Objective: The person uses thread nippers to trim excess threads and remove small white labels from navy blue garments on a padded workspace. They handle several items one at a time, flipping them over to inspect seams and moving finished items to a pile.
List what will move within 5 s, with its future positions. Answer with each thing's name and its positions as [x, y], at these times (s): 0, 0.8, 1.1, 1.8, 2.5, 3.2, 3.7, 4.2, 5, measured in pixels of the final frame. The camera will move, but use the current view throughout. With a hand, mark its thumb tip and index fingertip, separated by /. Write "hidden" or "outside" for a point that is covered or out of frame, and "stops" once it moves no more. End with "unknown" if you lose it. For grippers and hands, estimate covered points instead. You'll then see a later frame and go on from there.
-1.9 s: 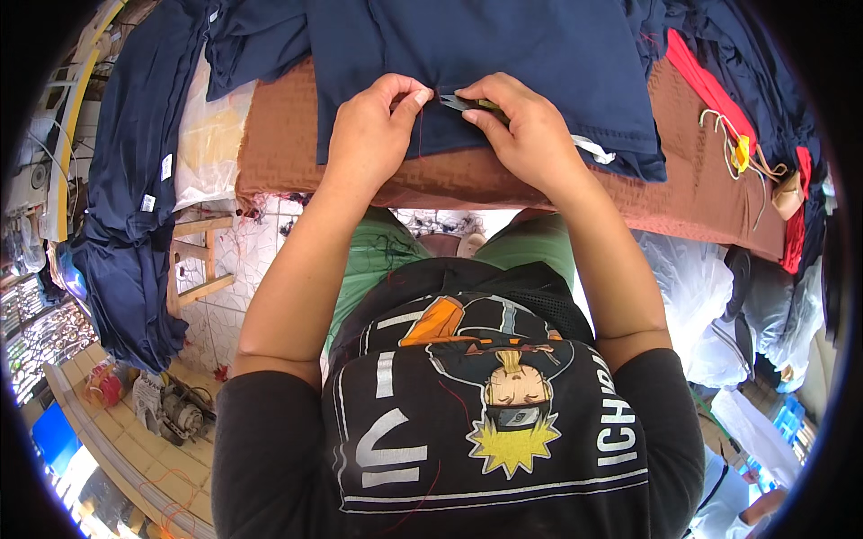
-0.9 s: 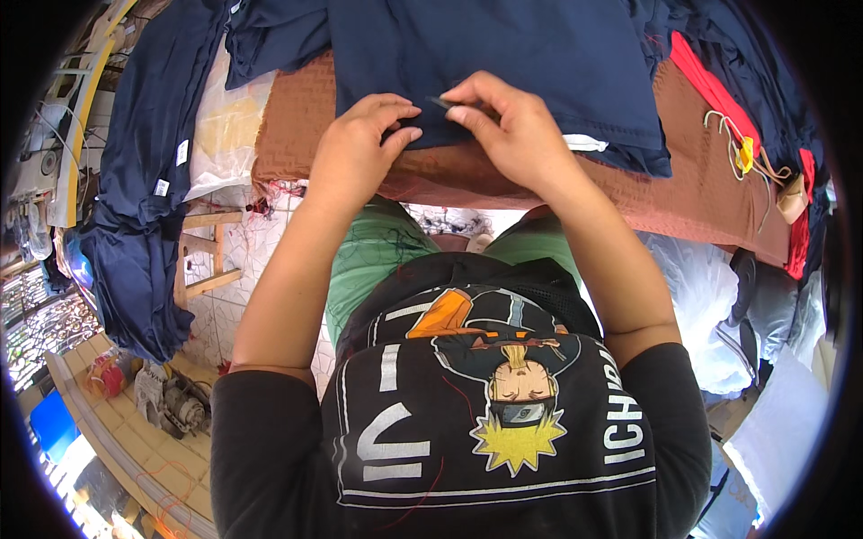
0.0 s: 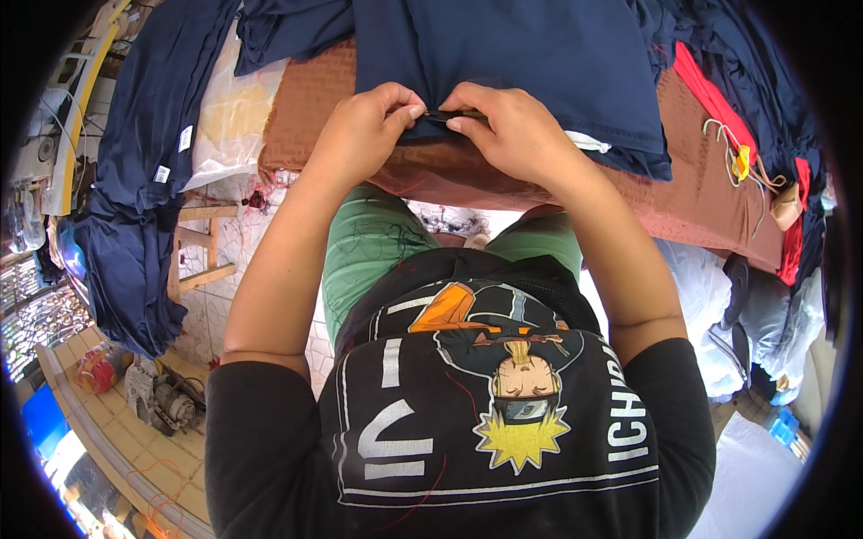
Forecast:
thread nippers with white strap: [448, 117] [489, 182] [522, 118] [545, 46] [461, 28] [445, 43] [480, 7] [534, 3] [598, 7]
navy blue shirt with brand labels: [502, 54] [506, 62] [505, 56] [470, 25] [475, 27] [471, 26] [468, 33] [490, 30] outside
left hand: [416, 108]/[411, 105] [408, 130]/[406, 109] [381, 77]/[379, 78] [379, 44]/[365, 38] [400, 55]/[392, 58] [395, 47]/[400, 52] [246, 188]/[247, 186] [368, 51]/[353, 30] [342, 83]/[305, 47]
right hand: [456, 122]/[452, 109] [467, 198]/[441, 159] [509, 122]/[510, 82] [522, 47]/[522, 37] [444, 36]/[444, 20] [430, 49]/[438, 41] [458, 13]/outside [662, 501]/[624, 498] [569, 2]/outside

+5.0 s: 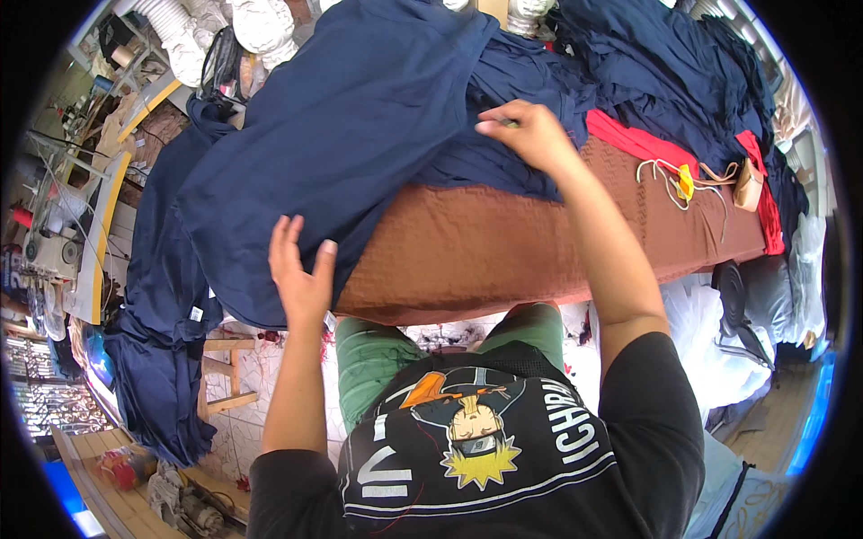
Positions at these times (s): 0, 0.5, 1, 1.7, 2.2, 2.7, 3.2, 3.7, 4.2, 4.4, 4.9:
thread nippers with white strap: [504, 123] [460, 111] [514, 297] [494, 235] [497, 233] [479, 236] [496, 240] [508, 251] [505, 248] [505, 232] [479, 223]
navy blue shirt with brand labels: [330, 141] [340, 148] [342, 215] [348, 223] [351, 226] [348, 229] [347, 235] [347, 235] [347, 235] [341, 232] [345, 222]
left hand: [329, 245]/[297, 218] [325, 264]/[323, 243] [303, 274]/[305, 247] [448, 248]/[466, 228] [458, 231]/[454, 235] [456, 226]/[450, 226] [377, 306]/[384, 282] [389, 287]/[385, 268] [429, 268]/[452, 248] [434, 248]/[454, 220] [450, 243]/[448, 213]
right hand: [480, 130]/[487, 116] [439, 110]/[449, 101] [491, 317]/[487, 308] [469, 241]/[474, 239] [489, 242]/[491, 223] [477, 244]/[477, 232] [494, 244]/[491, 232] [489, 271]/[482, 252] [483, 261]/[480, 254] [484, 237]/[482, 232] [460, 231]/[462, 220]

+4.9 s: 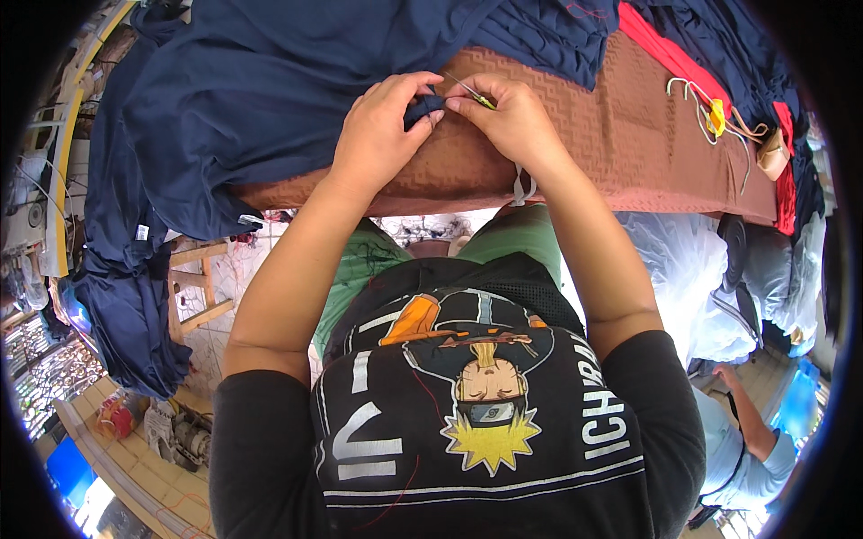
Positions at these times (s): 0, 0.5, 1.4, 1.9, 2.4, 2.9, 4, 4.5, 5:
thread nippers with white strap: [476, 96] [471, 94] [469, 108] [462, 109] [473, 103] [475, 87] [471, 111] [518, 94] [450, 145]
navy blue shirt with brand labels: [290, 88] [288, 89] [299, 68] [284, 89] [285, 92] [289, 90] [288, 92] [285, 115] [289, 105]
left hand: [436, 116]/[436, 79] [440, 100]/[435, 93] [397, 141]/[397, 124] [419, 114]/[423, 92] [406, 101]/[413, 109] [416, 108]/[423, 98] [429, 96]/[431, 98] [78, 228]/[136, 199] [67, 206]/[87, 181]
right hand: [450, 102]/[454, 91] [461, 100]/[468, 88] [464, 114]/[460, 96] [452, 120]/[439, 91] [439, 119]/[435, 103] [435, 97]/[448, 110] [459, 119]/[465, 100] [490, 104]/[492, 79] [458, 150]/[429, 120]

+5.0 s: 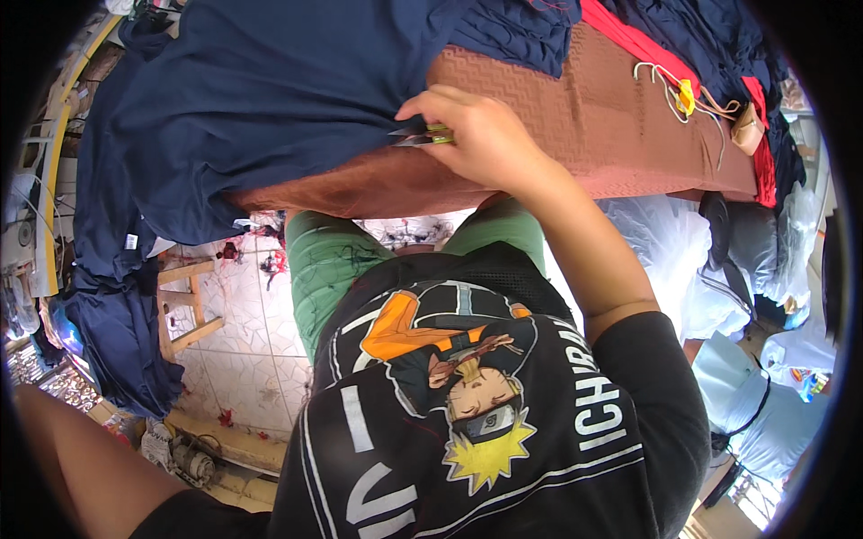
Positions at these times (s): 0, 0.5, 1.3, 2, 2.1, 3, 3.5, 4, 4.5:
thread nippers with white strap: [426, 135] [408, 136] [447, 207] [497, 95] [500, 91] [470, 83] [483, 62] [516, 72] [472, 83]
navy blue shirt with brand labels: [276, 97] [275, 94] [279, 93] [279, 93] [279, 93] [290, 45] [272, 8] [288, 56] [332, 38]
left hand: [60, 207]/[79, 184] outside [403, 177]/[404, 170] [387, 172]/[410, 167] [389, 150]/[410, 143] [366, 77]/[374, 72] [361, 54]/[346, 40] [421, 128]/[434, 120] [125, 110]/[117, 103]
right hand: [435, 140]/[405, 113] [412, 140]/[397, 124] [436, 212]/[418, 192] [472, 100]/[480, 82] [469, 97]/[478, 81] [428, 97]/[428, 92] [437, 43]/[435, 50] [482, 59]/[472, 66] [436, 79]/[435, 80]

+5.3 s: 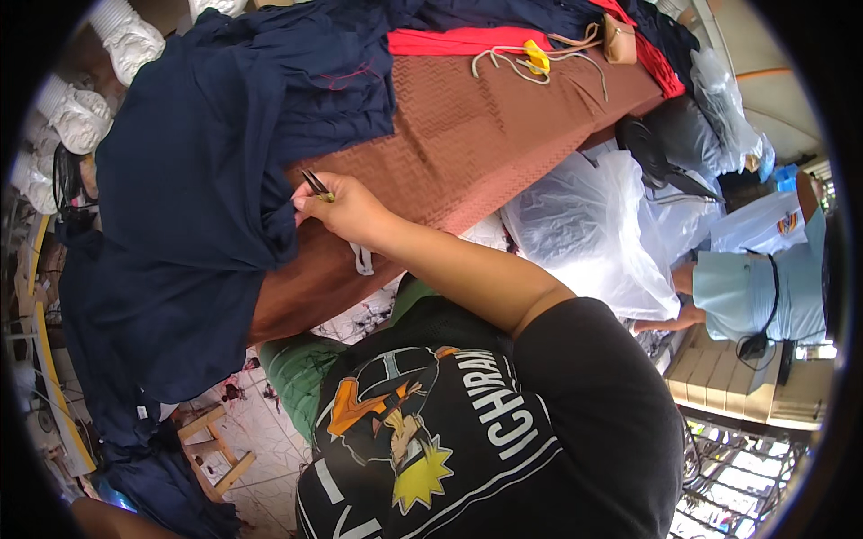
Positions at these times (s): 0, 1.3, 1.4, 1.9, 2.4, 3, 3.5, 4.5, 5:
thread nippers with white strap: [318, 187] [305, 218] [293, 219] [465, 36] [338, 124] hidden hidden [360, 166] [342, 201]
navy blue shirt with brand labels: [189, 216] [184, 258] [182, 262] [190, 226] [161, 199] [202, 132] [209, 170] [271, 194] [275, 195]
left hand: [85, 343]/[76, 336] [268, 219]/[274, 217] [281, 237]/[289, 242] [201, 188]/[199, 154] [251, 117]/[256, 102] unknown
right hand: [296, 202]/[296, 201] [305, 226]/[306, 205] [303, 224]/[304, 206] [434, 45]/[437, 34] [308, 133]/[317, 149] outside outside [349, 182]/[341, 180] [334, 207]/[331, 195]

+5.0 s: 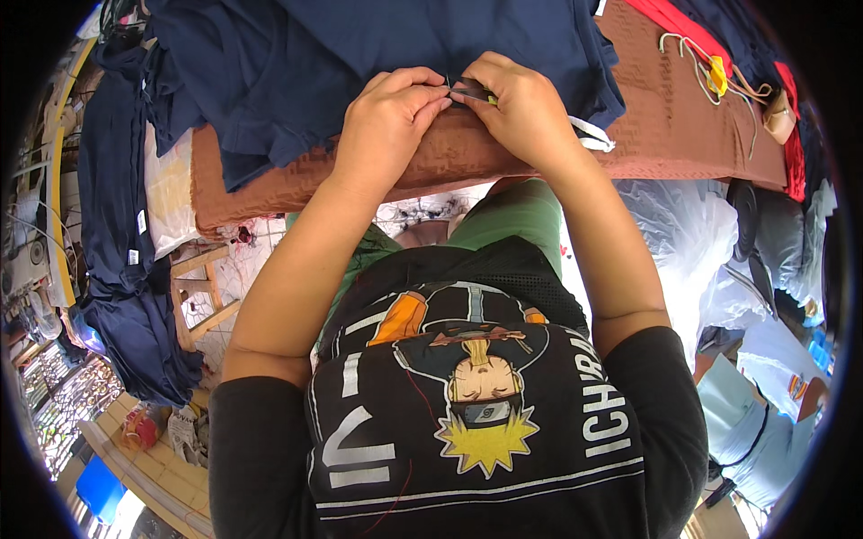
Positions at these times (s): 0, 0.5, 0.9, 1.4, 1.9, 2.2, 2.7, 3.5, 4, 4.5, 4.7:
thread nippers with white strap: [476, 92] [481, 90] [506, 72] [502, 98] [500, 99] [508, 82] [489, 95] [502, 88] [466, 91] [466, 102] [464, 100]
left hand: [441, 98]/[438, 83] [455, 97]/[454, 86] [458, 91]/[444, 86] [451, 83]/[444, 82] [441, 94]/[434, 93] [441, 111]/[431, 87] [439, 91]/[431, 87] [373, 97]/[366, 109] [429, 106]/[424, 94] [413, 87]/[411, 88] [405, 78]/[408, 81]
right hand: [463, 93]/[465, 79] [473, 95]/[467, 76] [486, 85]/[492, 60] [495, 106]/[487, 87] [496, 108]/[492, 89] [495, 91]/[489, 67] [479, 102]/[475, 91] [485, 99]/[481, 81] [454, 99]/[451, 86] [455, 113]/[454, 93] [454, 113]/[453, 94]

